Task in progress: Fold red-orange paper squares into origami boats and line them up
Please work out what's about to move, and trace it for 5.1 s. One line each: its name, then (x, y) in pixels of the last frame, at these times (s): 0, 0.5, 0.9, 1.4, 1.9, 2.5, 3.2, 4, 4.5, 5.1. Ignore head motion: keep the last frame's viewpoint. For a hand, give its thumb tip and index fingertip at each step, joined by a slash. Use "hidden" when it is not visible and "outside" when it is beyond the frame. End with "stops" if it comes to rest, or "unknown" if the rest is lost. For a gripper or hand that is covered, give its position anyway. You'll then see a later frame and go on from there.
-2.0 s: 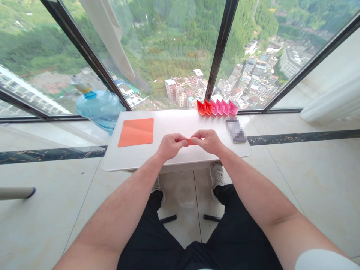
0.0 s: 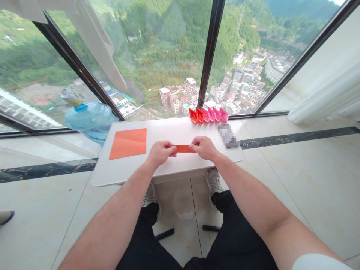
red-orange origami boat: (183, 149) (178, 142) (179, 145) (180, 142) (183, 147) (180, 142) (176, 141) (168, 133) (170, 133) (186, 140)
dark smartphone: (228, 137) (228, 137) (228, 137) (228, 137) (228, 137) (228, 137) (227, 134) (180, 130) (155, 128) (155, 128)
left hand: (177, 148)/(176, 151) (179, 141)/(177, 133) (182, 141)/(178, 139) (184, 143)/(181, 141) (182, 149)/(184, 143) (183, 145)/(182, 142) (175, 138)/(172, 136) (162, 130)/(163, 128) (163, 130)/(162, 129) (185, 138)/(181, 136)
right hand: (190, 146)/(192, 149) (185, 142)/(185, 148) (182, 147)/(185, 145) (180, 149)/(181, 148) (184, 148)/(185, 151) (183, 149)/(183, 151) (224, 144)/(235, 139) unknown

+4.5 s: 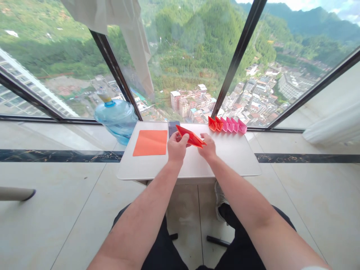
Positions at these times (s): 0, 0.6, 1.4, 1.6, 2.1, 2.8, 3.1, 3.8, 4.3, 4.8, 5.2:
red-orange origami boat: (191, 137) (207, 146) (205, 144) (203, 145) (204, 145) (207, 142) (209, 145) (210, 144) stops
left hand: (189, 134)/(186, 133) (207, 144)/(202, 142) (213, 147)/(205, 142) (212, 149)/(204, 141) (213, 148)/(205, 143) (213, 153)/(209, 145) (215, 155)/(210, 145) (216, 156)/(212, 147) (214, 154)/(210, 145) stops
right hand: (205, 139)/(204, 136) (213, 150)/(212, 146) (212, 150)/(212, 152) (212, 151)/(211, 153) (215, 150)/(214, 150) (214, 151)/(213, 150) (215, 152)/(214, 151) (213, 152)/(214, 149) (213, 157)/(212, 149) stops

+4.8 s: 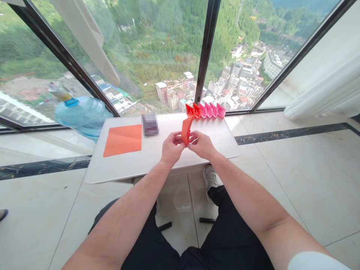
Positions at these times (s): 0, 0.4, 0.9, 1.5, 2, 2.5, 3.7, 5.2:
red-orange origami boat: (186, 131) (185, 131) (184, 131) (185, 131) (186, 132) (185, 134) (187, 139) (175, 138)
left hand: (188, 143)/(184, 134) (191, 143)/(185, 135) (190, 143)/(183, 134) (193, 144)/(186, 136) (192, 144)/(187, 138) (193, 145)/(190, 141) (189, 141)/(189, 140) (179, 135)/(176, 134)
right hand: (187, 145)/(187, 139) (190, 145)/(186, 137) (189, 145)/(185, 137) (190, 145)/(187, 140) (189, 145)/(189, 142) (190, 143)/(191, 144) (190, 140)/(191, 142) (184, 146)/(185, 148)

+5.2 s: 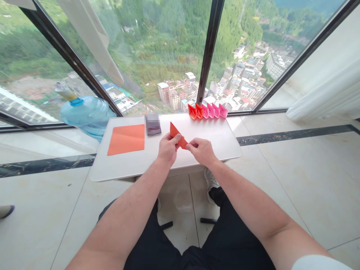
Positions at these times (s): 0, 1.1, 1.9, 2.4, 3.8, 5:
red-orange origami boat: (178, 137) (180, 138) (174, 136) (176, 133) (180, 134) (183, 144)
left hand: (182, 134)/(179, 133) (183, 133)/(180, 134) (177, 130)/(173, 131) (190, 142)/(186, 138) (183, 134)/(178, 133) (186, 138)/(191, 141)

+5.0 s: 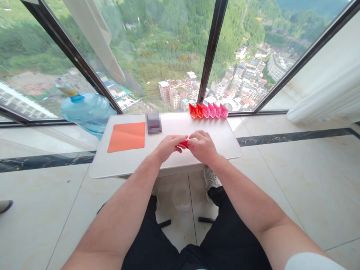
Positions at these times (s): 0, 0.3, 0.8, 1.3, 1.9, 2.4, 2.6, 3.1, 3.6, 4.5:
red-orange origami boat: (183, 143) (189, 140) (187, 143) (187, 144) (186, 145) (186, 145) (186, 147) (186, 148) (190, 148) (200, 142)
left hand: (186, 137)/(191, 140) (186, 131)/(187, 131) (184, 138)/(189, 137) (184, 140)/(186, 138) (179, 142)/(183, 141) (178, 142)/(181, 141) (178, 142)/(181, 141) (177, 142)/(181, 142) (182, 142)/(185, 141) (192, 138)/(194, 131)
right hand: (188, 143)/(189, 146) (192, 143)/(193, 146) (188, 145)/(188, 147) (187, 145)/(188, 148) (186, 146)/(186, 148) (187, 147)/(188, 147) (188, 148)/(188, 149) (188, 150)/(189, 149) (191, 151)/(194, 149) (207, 152)/(207, 153)

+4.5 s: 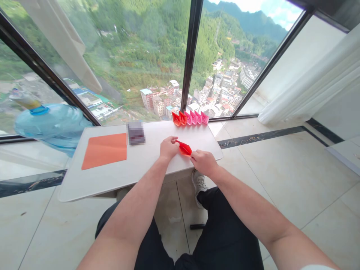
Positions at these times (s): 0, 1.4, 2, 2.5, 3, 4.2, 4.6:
red-orange origami boat: (184, 149) (206, 128) stops
red-orange paper square: (105, 151) (105, 151) (105, 151) (105, 151) (105, 151) (101, 155) (98, 152)
left hand: (177, 145)/(178, 138) (178, 148)/(180, 144) (178, 148)/(180, 145) (158, 143)/(162, 141) (102, 151)/(101, 147) (101, 160)/(85, 154) (92, 150)/(91, 150)
right hand: (192, 157)/(192, 159) (209, 136)/(209, 136) (209, 137)/(210, 135) (172, 139)/(173, 141) (117, 161)/(119, 149) (122, 159)/(119, 160) (120, 153)/(114, 152)

